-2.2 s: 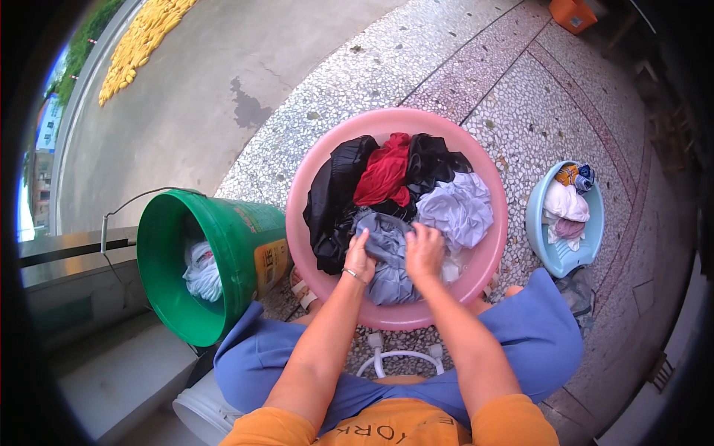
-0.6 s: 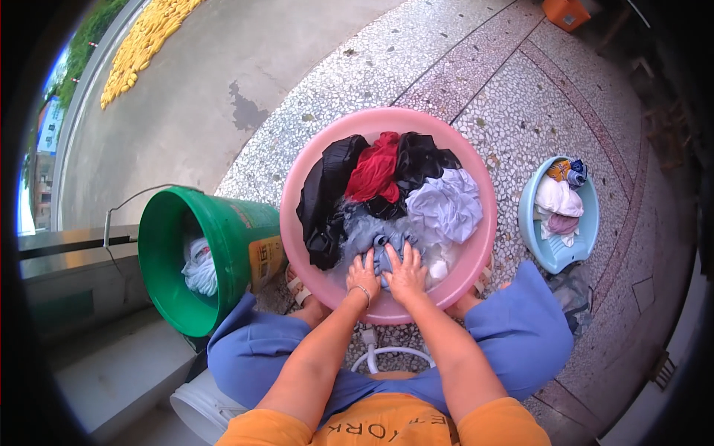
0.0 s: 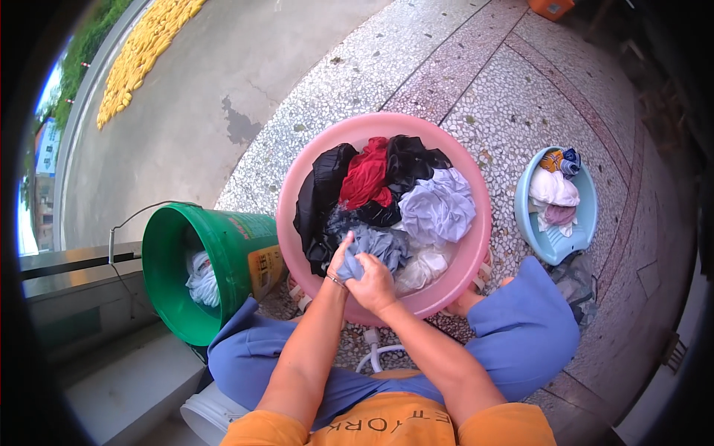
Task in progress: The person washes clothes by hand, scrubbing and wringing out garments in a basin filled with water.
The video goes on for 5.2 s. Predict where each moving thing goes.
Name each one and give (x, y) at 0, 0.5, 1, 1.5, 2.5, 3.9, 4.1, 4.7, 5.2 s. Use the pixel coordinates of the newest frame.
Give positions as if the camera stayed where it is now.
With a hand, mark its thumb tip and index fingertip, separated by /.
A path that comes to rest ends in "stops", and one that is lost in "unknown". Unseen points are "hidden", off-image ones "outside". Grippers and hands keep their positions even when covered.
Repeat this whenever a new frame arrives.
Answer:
grey-blue garment: (371, 250) (373, 251) (380, 240) (398, 280) (343, 218) (402, 241) (380, 260) (383, 267) (380, 262)
left hand: (346, 234)/(358, 240) (366, 236)/(377, 240) (343, 209)/(324, 221) (304, 234)/(285, 213) (258, 363)/(322, 306) (356, 237)/(365, 234) (375, 269)/(377, 265) (356, 238)/(375, 235) (387, 245)/(402, 247)
right hand: (346, 274)/(353, 262) (374, 245)/(382, 243) (428, 205)/(420, 191) unknown

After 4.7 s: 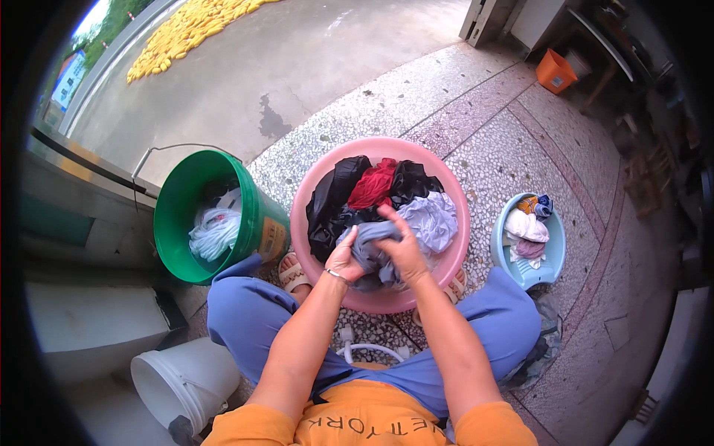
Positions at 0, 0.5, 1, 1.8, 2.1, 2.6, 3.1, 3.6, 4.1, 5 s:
grey-blue garment: (375, 250) (370, 251) (389, 253) (402, 233) (388, 231) (395, 231) (400, 234) (396, 242) (377, 243) (375, 257)
left hand: (354, 225)/(371, 226) (377, 239)/(390, 244) (378, 235)/(398, 237) (346, 254)/(345, 247) (349, 243)/(360, 244) (367, 245)/(365, 243) (372, 236)/(380, 240) (378, 276)/(378, 275) (345, 284)/(340, 284) (323, 255)/(337, 262)
right hand: (375, 240)/(374, 222) (381, 228)/(383, 240) (402, 201)/(415, 211) (478, 313)/(474, 312) (463, 318)/(471, 311) (467, 314)/(465, 314) (484, 301)/(490, 305) (392, 239)/(398, 244) (352, 263)/(356, 262) (336, 270)/(340, 264)

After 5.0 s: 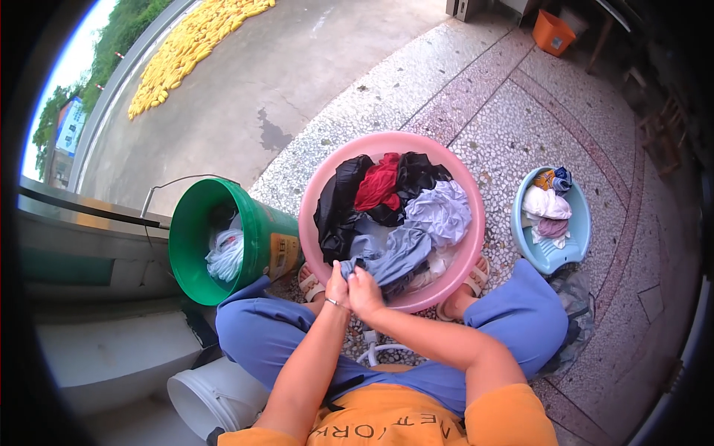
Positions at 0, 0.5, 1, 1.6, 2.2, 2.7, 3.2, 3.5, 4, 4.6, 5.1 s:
grey-blue garment: (390, 256) (379, 258) (369, 275) (375, 260) (393, 270) (361, 265) (350, 260) (341, 264) (386, 274) (367, 282) (345, 262)
left hand: (338, 260)/(353, 265) (352, 223)/(370, 231) (366, 215)/(375, 232) (399, 233)/(414, 243) (370, 220)/(373, 231) (372, 226)/(382, 242) (385, 225)/(389, 242) (379, 230)/(380, 244) (365, 219)/(381, 237) (372, 221)/(379, 231) (366, 227)/(372, 240)
right hand: (351, 275)/(355, 268) (404, 234)/(406, 253) (358, 260)/(357, 257) (391, 223)/(402, 235) (414, 244)/(413, 253) (346, 270)/(357, 269) (365, 253)/(375, 260) (356, 256)/(365, 263) (380, 262)/(381, 255) (363, 265)/(363, 262) (341, 258)/(352, 267)

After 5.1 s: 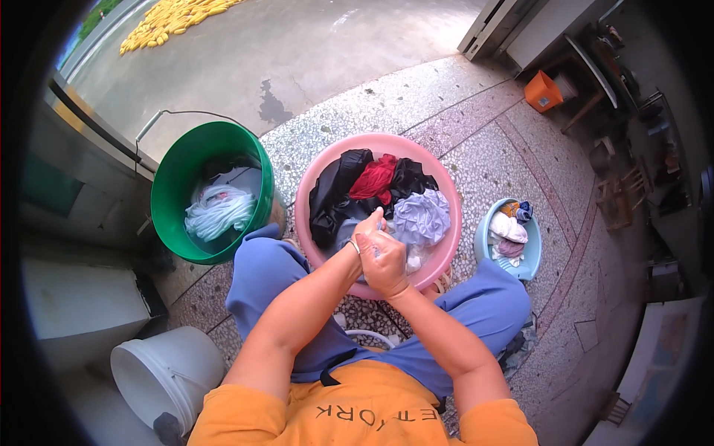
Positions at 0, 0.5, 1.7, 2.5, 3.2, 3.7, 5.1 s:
grey-blue garment: (357, 237) (364, 239) (398, 239) (384, 243) (394, 243) (438, 225) (386, 249)
left hand: (375, 211)/(380, 223) (396, 219)/(399, 233) (374, 200)/(384, 203) (391, 221)/(396, 229) (368, 170)/(369, 186) (398, 202)/(385, 182) (400, 227)/(410, 235)
right hand: (367, 229)/(371, 240) (384, 230)/(386, 235) (424, 226)/(429, 207) (396, 211)/(399, 225) (427, 227)/(429, 240) (519, 176)/(513, 166) (396, 202)/(399, 215)

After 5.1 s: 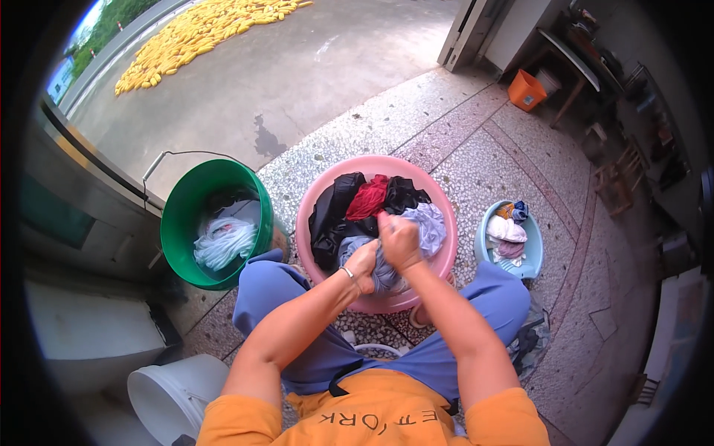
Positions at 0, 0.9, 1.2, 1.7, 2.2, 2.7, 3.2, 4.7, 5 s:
grey-blue garment: (377, 263) (385, 264) (386, 268) (394, 253) (413, 225) (432, 208) (432, 170) (467, 154) (410, 210)
left hand: (388, 242)/(399, 248) (390, 262)/(386, 246) (386, 261)/(391, 262) (371, 228)/(378, 230) (317, 213)/(318, 209) (311, 156)/(279, 166) (274, 7)/(279, 9) outside (364, 134)/(358, 143)
right hand: (380, 218)/(385, 230) (415, 239)/(409, 239) (408, 242)/(408, 237) (454, 228)/(447, 222) (548, 171)/(537, 167) (598, 154)/(594, 145) (572, 190)/(579, 184) (595, 137)/(580, 136) (473, 180)/(466, 187)

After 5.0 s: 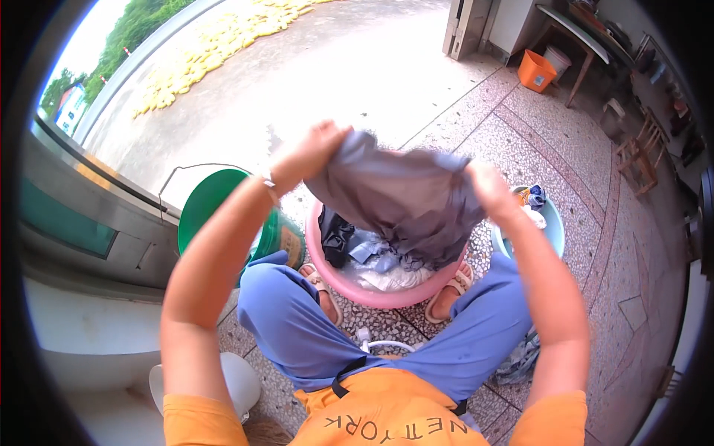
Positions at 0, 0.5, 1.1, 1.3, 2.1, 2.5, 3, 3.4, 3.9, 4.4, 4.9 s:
grey-blue garment: (399, 201) (398, 248) (386, 275) (376, 267) (383, 276) (385, 268) (385, 251) (387, 250) (399, 245) (402, 217) (404, 218)
left hand: (342, 130)/(341, 140) (392, 252)/(388, 231) (384, 247)/(383, 247) (374, 250)/(372, 247) (373, 281)/(367, 269) (378, 267)/(371, 269) (374, 243)/(380, 250) (371, 255)/(379, 260) (391, 246)/(378, 244) (354, 195)/(362, 206) (351, 220)/(365, 213)
right hand: (466, 164)/(461, 173) (403, 261)/(405, 239) (399, 266)/(400, 270) (395, 249)/(400, 250) (379, 282)/(381, 268) (393, 256)/(400, 256) (363, 257)/(369, 263) (364, 256)/(368, 263) (406, 219)/(414, 229) (442, 196)/(444, 194) (465, 206)/(454, 197)

